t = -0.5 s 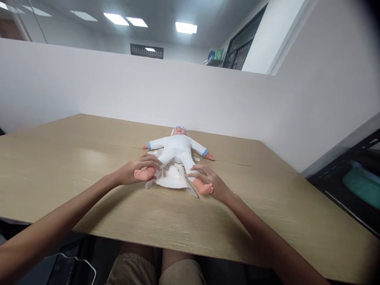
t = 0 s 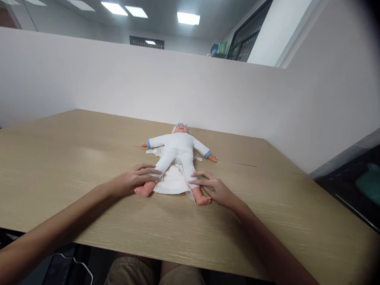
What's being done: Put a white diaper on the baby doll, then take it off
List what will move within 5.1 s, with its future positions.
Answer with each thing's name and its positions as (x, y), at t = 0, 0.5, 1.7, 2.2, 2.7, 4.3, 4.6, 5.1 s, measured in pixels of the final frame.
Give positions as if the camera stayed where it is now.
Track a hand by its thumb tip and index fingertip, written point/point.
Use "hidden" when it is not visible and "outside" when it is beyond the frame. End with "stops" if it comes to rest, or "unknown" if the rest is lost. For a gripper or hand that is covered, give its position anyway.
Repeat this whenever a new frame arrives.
baby doll in white outfit: (178, 151) (178, 149) (181, 152) (178, 165) stops
white diaper: (174, 176) (173, 174) (180, 153) (178, 166) (177, 171) stops
left hand: (146, 184)/(161, 180) (160, 193)/(164, 177) (177, 139)/(176, 142) (170, 144)/(166, 148) (196, 159)/(192, 158) (196, 171)/(197, 153) (195, 170)/(195, 151) (194, 168)/(196, 148)
right hand: (203, 183)/(190, 183) (189, 185)/(181, 180) (190, 144)/(188, 147) (192, 155)/(193, 156) (202, 170)/(201, 170) unknown

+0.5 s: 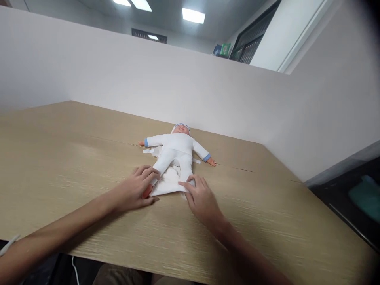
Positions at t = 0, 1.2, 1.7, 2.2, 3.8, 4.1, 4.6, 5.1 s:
baby doll in white outfit: (177, 151) (179, 154) (176, 167) stops
white diaper: (171, 179) (179, 155) (176, 169) (175, 175) (174, 174) (174, 174) (174, 174) (172, 171)
left hand: (156, 197)/(160, 181) (176, 140)/(174, 143) (169, 146)/(165, 148) (195, 163)/(191, 161) (194, 175)/(196, 156) (193, 174)/(194, 154) (193, 172)/(196, 150) (151, 164)/(152, 156)
right hand: (186, 190)/(179, 183) (189, 146)/(187, 148) (192, 158)/(192, 158) (200, 174)/(200, 173) unknown

